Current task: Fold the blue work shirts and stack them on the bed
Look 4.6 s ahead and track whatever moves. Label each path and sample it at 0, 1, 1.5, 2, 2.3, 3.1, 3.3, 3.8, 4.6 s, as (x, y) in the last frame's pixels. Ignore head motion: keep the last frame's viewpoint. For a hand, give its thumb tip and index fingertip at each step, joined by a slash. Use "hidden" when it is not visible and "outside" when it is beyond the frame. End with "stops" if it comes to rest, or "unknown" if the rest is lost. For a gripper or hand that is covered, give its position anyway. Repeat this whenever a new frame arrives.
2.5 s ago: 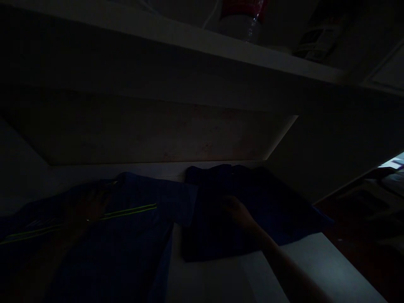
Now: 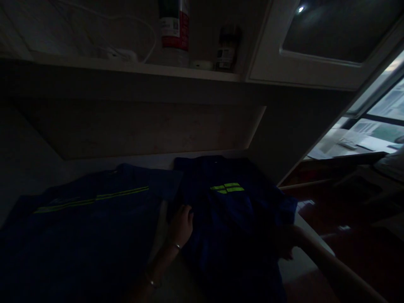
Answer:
navy work shirt with wide reflective stripe: (234, 227) (195, 261) outside (36, 264) (20, 296) outside outside (29, 239) (104, 196)

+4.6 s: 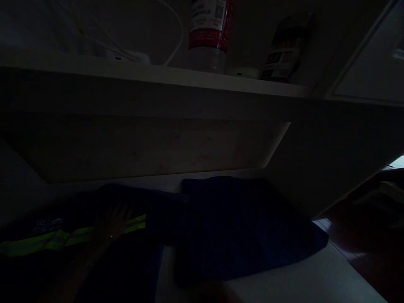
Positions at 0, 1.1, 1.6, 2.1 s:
navy work shirt with wide reflective stripe: (246, 227) (246, 227) (251, 235) (244, 235)
left hand: (125, 220)/(131, 211) (191, 228)/(187, 222) (194, 205)/(188, 196) (191, 186)/(191, 184)
right hand: outside/(198, 298) (219, 213)/(216, 204) (234, 276)/(227, 255) (237, 274)/(229, 254)

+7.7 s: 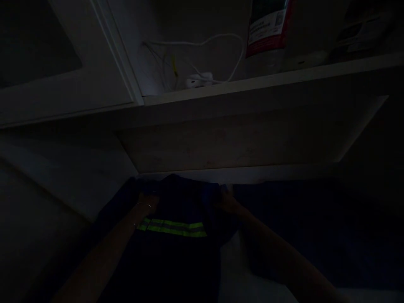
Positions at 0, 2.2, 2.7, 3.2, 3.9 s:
navy work shirt with wide reflective stripe: (167, 252) (168, 246) (168, 243) (171, 241) (176, 239)
left hand: (156, 209)/(159, 206) (166, 189)/(169, 186) (170, 193)/(167, 192) (166, 170)/(166, 169) (250, 228)/(249, 224)
right hand: (212, 203)/(216, 190) (188, 190)/(192, 190) (193, 190)/(187, 187) (192, 189)/(189, 182) (334, 205)/(335, 202)

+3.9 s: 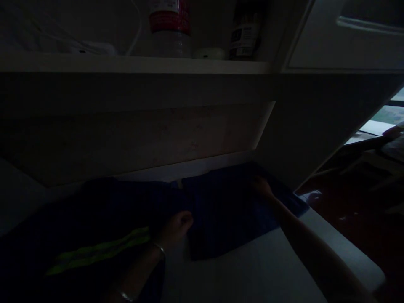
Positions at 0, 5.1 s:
navy work shirt with round logo: (237, 209) outside
left hand: (191, 219)/(192, 215) outside
right hand: (251, 182)/(252, 180) (157, 219)/(156, 217)

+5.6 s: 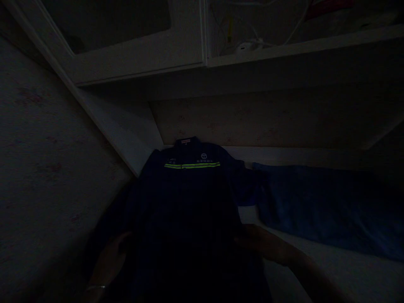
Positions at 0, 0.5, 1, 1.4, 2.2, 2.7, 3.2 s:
navy work shirt with round logo: (189, 223) (177, 223) (176, 210) (187, 198) (185, 201) stops
lighter blue work shirt with thin stripe: (325, 209) (325, 209) (325, 209) (325, 209) (312, 212) (317, 207) (314, 209)
left hand: (118, 246)/(126, 236) (142, 224)/(146, 215) (223, 215)/(222, 207) (275, 220)/(270, 213) (287, 190)/(288, 193) (278, 184)/(266, 185) (269, 178)/(269, 178)
right hand: (237, 240)/(230, 241) (222, 282)/(220, 295) (244, 181)/(247, 178) (290, 174)/(289, 174) (382, 192)/(378, 194) outside outside

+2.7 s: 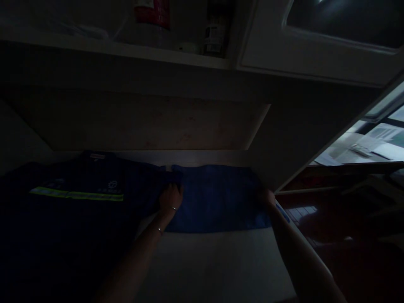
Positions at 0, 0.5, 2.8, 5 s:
lighter blue work shirt with thin stripe: (218, 199) (216, 202) (82, 246) (70, 240)
left hand: (181, 187)/(176, 189) (178, 182)/(179, 182) outside (27, 192)/(29, 200)
right hand: (257, 189)/(258, 191) (258, 187)/(260, 189) (129, 188)/(140, 183) (156, 180)/(160, 177)

